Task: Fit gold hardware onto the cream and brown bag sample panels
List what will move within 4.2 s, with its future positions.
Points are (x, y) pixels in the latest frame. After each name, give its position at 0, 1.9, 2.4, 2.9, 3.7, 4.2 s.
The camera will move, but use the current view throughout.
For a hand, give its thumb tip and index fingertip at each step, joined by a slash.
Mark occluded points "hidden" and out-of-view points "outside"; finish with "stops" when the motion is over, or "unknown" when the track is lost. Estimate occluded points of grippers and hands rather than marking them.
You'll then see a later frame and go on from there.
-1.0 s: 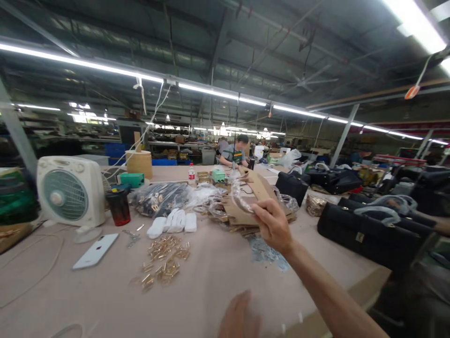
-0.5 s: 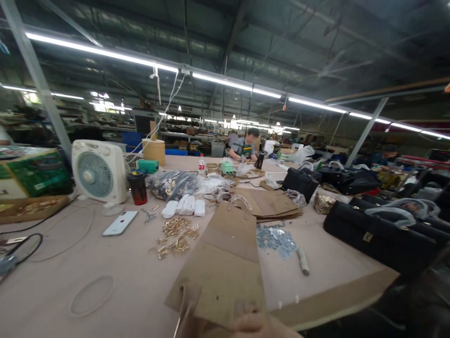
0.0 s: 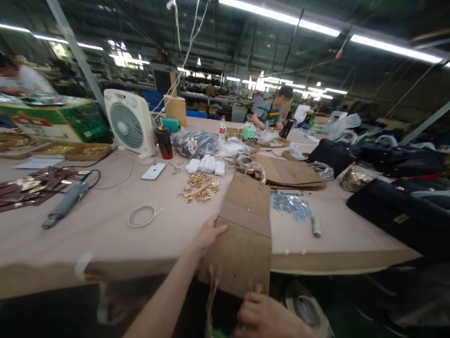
brown bag panel with handles: (240, 235) (273, 263) (263, 255) stops
thin roll of white tape: (142, 216) (142, 216) (142, 216) (147, 216) (192, 225) (188, 226)
left hand: (230, 228)/(229, 216) (260, 272)/(255, 248) (251, 255)/(249, 235) (156, 221)/(157, 211) (201, 233)/(205, 226) (203, 230)/(204, 233)

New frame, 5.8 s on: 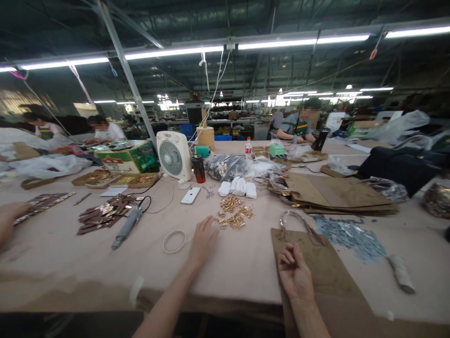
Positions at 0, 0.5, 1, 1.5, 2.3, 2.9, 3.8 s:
gold metal clasp fitting: hidden hidden hidden hidden (267, 224) (304, 245) (303, 249)
left hand: (216, 231)/(214, 218) (256, 241)/(254, 227) (230, 210)/(231, 206) (236, 208)/(236, 208) (266, 224)/(266, 221) (304, 251)/(304, 248) (302, 251)/(303, 247)
right hand: (295, 247)/(296, 251) (291, 247)/(292, 250) (290, 246)/(290, 246) (289, 245)/(289, 245) (295, 243)/(296, 246) (313, 243)/(309, 241) (308, 248)/(308, 244)

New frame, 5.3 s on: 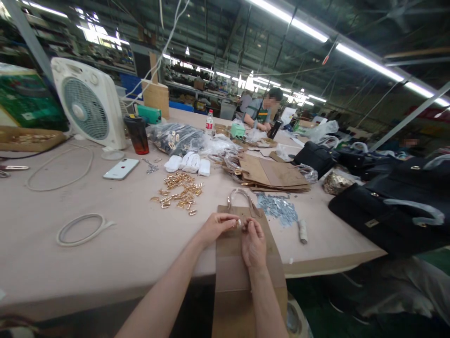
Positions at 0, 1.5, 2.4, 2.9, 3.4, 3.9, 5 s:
left hand: (237, 224)/(240, 219) (237, 224)/(236, 217) (243, 236)/(243, 221) (242, 229)/(241, 215) (238, 223)/(245, 216) (239, 227)/(243, 220) (238, 228)/(241, 220)
right hand: (251, 223)/(249, 220) (242, 223)/(239, 220) (249, 222)/(244, 228) (247, 221)/(243, 221) (244, 225)/(244, 221) (244, 225)/(242, 224) (245, 227)/(242, 224)

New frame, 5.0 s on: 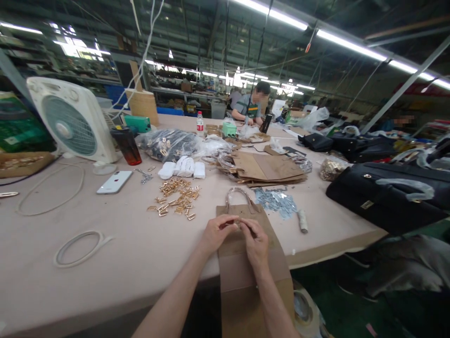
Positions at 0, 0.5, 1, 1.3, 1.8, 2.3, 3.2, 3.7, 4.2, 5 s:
brown bag panel with handles: (252, 270) (252, 270) (252, 270) (252, 270) (252, 270) (251, 268) (250, 265) (249, 275) (250, 278) (251, 281)
gold metal clasp fitting: (237, 221) (239, 226) (239, 221) (239, 222) (238, 222) (240, 224) (254, 220) (247, 212) (244, 215) (239, 216)
left hand: (236, 226)/(238, 219) (238, 230)/(240, 225) (237, 226)/(239, 219) (237, 226)/(239, 221) (237, 226)/(239, 221) (238, 228)/(241, 222) (235, 211)/(225, 202) (227, 232)/(229, 222) unknown
right hand: (243, 225)/(240, 222) (244, 226)/(240, 227) (242, 226)/(242, 217) (241, 227)/(240, 220) (241, 227)/(240, 221) (245, 221)/(235, 221) (257, 224)/(256, 218) (251, 215)/(250, 210) (249, 216)/(246, 213) (245, 217)/(240, 216)

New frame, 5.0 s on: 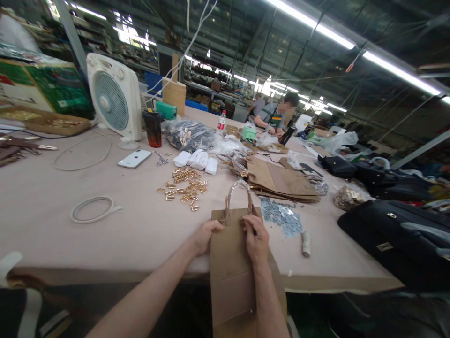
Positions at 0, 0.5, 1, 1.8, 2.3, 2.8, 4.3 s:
brown bag panel with handles: (240, 289) (240, 290) (241, 290) (241, 288) (241, 289) (239, 287) (240, 265)
gold metal clasp fitting: (243, 220) (240, 220) (238, 220) (236, 219) (238, 221) (233, 222) hidden
left hand: (224, 229)/(232, 227) (224, 229)/(232, 225) (225, 228)/(232, 223) (224, 229)/(232, 223) (226, 226)/(221, 209) (222, 221)/(215, 225) (209, 218)/(212, 215)
right hand: (249, 223)/(244, 220) (247, 223)/(241, 218) (243, 224)/(239, 217) (241, 230)/(234, 218) (244, 228)/(245, 214) (244, 225)/(241, 221) (192, 210)/(195, 207)

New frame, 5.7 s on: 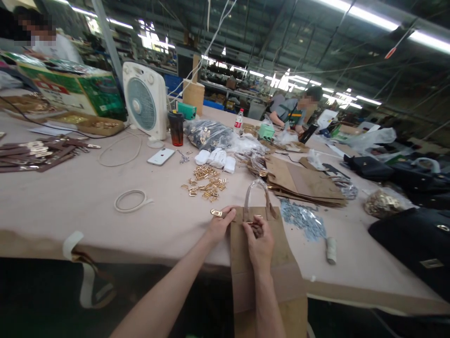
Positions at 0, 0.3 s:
right hand: (247, 224)/(253, 216) (246, 227)/(244, 218)

